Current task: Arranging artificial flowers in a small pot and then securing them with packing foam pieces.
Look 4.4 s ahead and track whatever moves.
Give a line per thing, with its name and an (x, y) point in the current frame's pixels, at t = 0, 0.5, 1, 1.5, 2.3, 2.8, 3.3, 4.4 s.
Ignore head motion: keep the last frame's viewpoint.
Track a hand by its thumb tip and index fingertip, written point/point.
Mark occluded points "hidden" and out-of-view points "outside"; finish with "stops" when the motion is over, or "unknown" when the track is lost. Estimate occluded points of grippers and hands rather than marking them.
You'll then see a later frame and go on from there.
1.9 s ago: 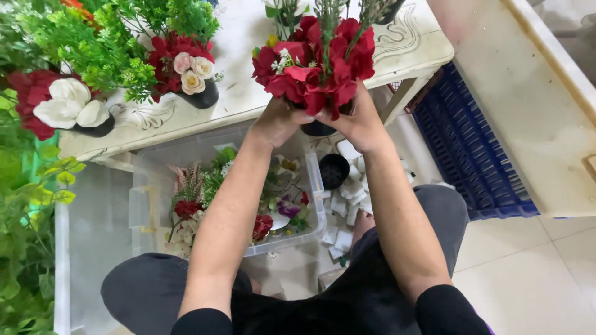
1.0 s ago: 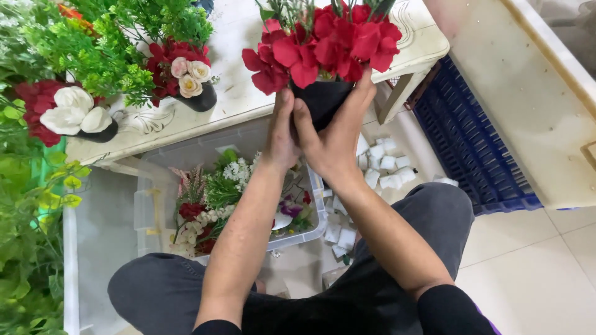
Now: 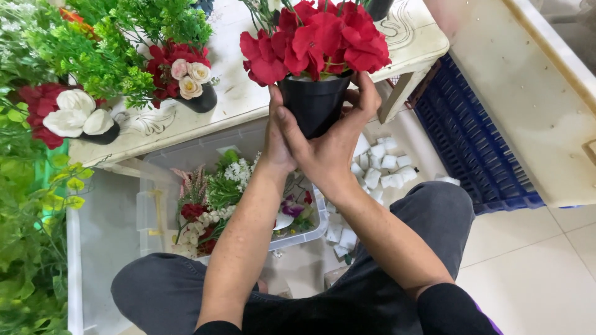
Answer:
red flower arrangement with pink sprigs in black pot: (315, 61) (314, 59) (303, 54) (297, 55) (297, 64) (303, 66) (312, 64) (300, 78)
left hand: (265, 93)/(298, 66) (272, 94)/(296, 80) (286, 100)/(276, 76) (317, 107)/(267, 84) (319, 118)/(267, 102) (302, 118)/(290, 120) (325, 147)/(258, 102) (326, 129)/(254, 98)
right hand: (284, 111)/(359, 74) (290, 106)/(361, 67) (298, 99)/(340, 63) (325, 102)/(335, 58) (312, 109)/(312, 93) (298, 123)/(310, 103) (326, 107)/(327, 74) (342, 109)/(321, 91)

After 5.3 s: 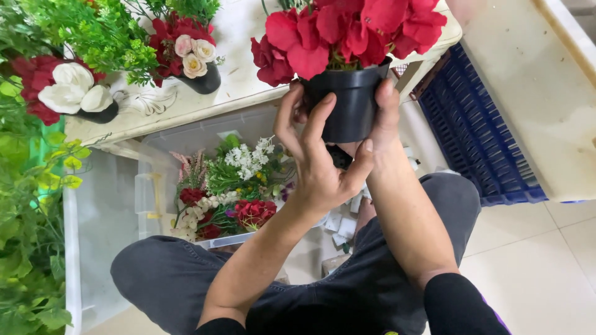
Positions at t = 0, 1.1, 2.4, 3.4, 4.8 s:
red flower arrangement with pink sprigs in black pot: (345, 58) (310, 60) (297, 38) (290, 25) (291, 29)
left hand: (369, 140)/(329, 98) (333, 106)/(319, 87) (303, 79)/(288, 55) (304, 65)/(284, 39) (300, 70)/(285, 43)
right hand: (390, 87)/(333, 71) (302, 104)/(323, 67) (302, 78)/(320, 83) (303, 68)/(312, 47) (298, 68)/(307, 46)

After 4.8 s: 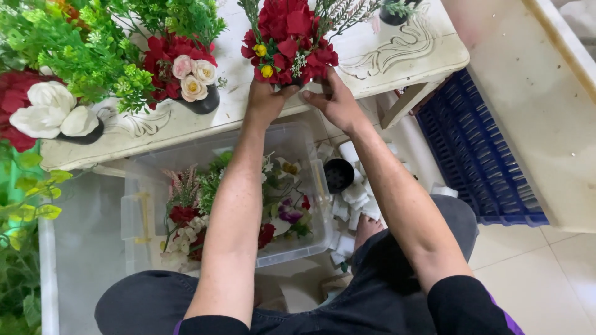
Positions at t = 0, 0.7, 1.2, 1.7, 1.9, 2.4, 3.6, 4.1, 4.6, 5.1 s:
red flower arrangement with pink sprigs in black pot: (290, 48) (289, 47) (278, 50) (271, 49) (274, 52) (277, 60) (280, 57) stops
blue rose arrangement in black pot: (398, 9) (398, 9) (398, 9) outside outside outside outside outside outside outside
left hand: (298, 89)/(282, 61) (298, 92)/(294, 68) (289, 91)/(282, 66) (284, 89)/(278, 69) (283, 92)/(279, 75) (287, 95)/(283, 78) stops
right hand: (298, 90)/(306, 66) (353, 68)/(360, 54) (380, 32)/(428, 12) (378, 7)/outside outside outside outside outside outside outside

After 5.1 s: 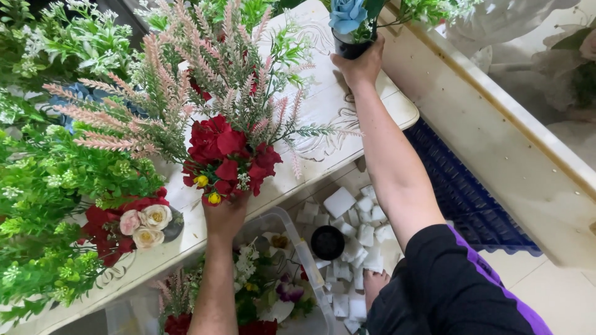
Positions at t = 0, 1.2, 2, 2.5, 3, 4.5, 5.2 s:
red flower arrangement with pink sprigs in black pot: (228, 158) (335, 157) (372, 114) (345, 121) (342, 118) (338, 108) (338, 108)
blue rose arrangement in black pot: (353, 26) hidden (343, 80) stops
white and red flower arrangement in black pot: (197, 76) (197, 76) (197, 76) (197, 76) (197, 76) (221, 78) (216, 80)
left hand: (248, 189)/(240, 174) (330, 187)/(318, 178) (356, 152)/(348, 135) (345, 155)/(337, 132) (341, 155)/(333, 136) (228, 119)/(210, 94) (257, 138)/(240, 118)
right hand: (334, 55)/(371, 35) (333, 188)/(340, 173) (351, 142)/(365, 138) (330, 149)/(344, 137) (329, 152)/(343, 137) (234, 105)/(236, 85) (266, 144)/(260, 134)

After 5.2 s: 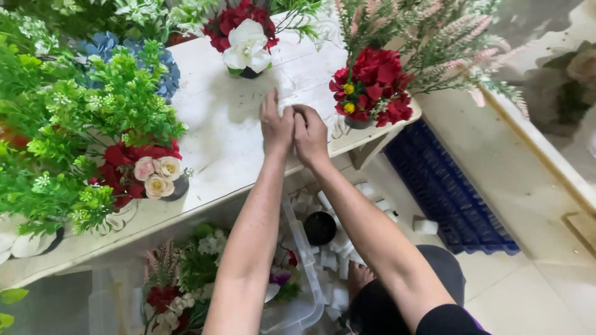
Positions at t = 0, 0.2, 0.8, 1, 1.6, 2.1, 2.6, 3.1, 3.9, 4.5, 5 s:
red flower arrangement with pink sprigs in black pot: (371, 88) (371, 88) (363, 106) (360, 101) (360, 98) (360, 94) (365, 91) hidden hidden hidden hidden
small black plastic pot: (319, 228) (319, 228) (319, 228) (319, 228) (319, 228) (319, 228) (319, 228) (325, 221) (341, 207) (319, 208) (314, 197)
left hand: (288, 110)/(275, 89) (330, 132)/(323, 102) (342, 145)/(336, 121) (343, 143)/(337, 115) (350, 145)/(338, 114) (353, 147)/(337, 116) (344, 168)/(340, 135) (329, 238)/(331, 236) (339, 219)/(340, 206) (328, 222)/(318, 214) (326, 210)/(313, 211)
right hand: (298, 115)/(292, 106) (345, 140)/(371, 133) (356, 140)/(375, 123) (354, 138)/(370, 121) (356, 136)/(368, 124) (358, 139)/(366, 121) (353, 161)/(372, 133) (341, 218)/(343, 213) (364, 218)/(354, 220) (392, 238)/(387, 233) (377, 254)/(369, 242)

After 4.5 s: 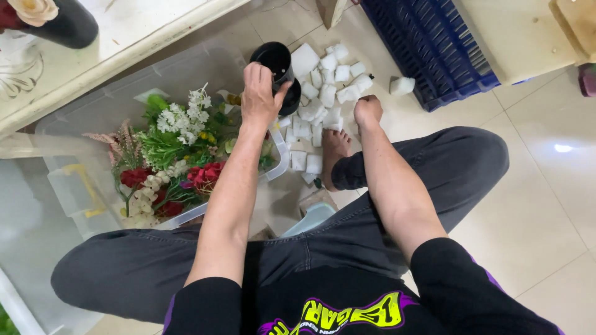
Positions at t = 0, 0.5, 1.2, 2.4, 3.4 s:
small black plastic pot: (272, 63) (269, 47) (275, 43) (293, 65) (288, 53)
white foam piece: hidden hidden (332, 103) (293, 78) (288, 77)
left hand: (287, 84)/(273, 73) (284, 70)/(267, 71) (294, 74)/(271, 75) (301, 95)/(294, 60) (301, 92)/(290, 68)
right hand: (365, 104)/(360, 101) (349, 124)/(341, 114) (316, 106)/(323, 99) (302, 83)/(296, 61) (388, 85)/(396, 82)

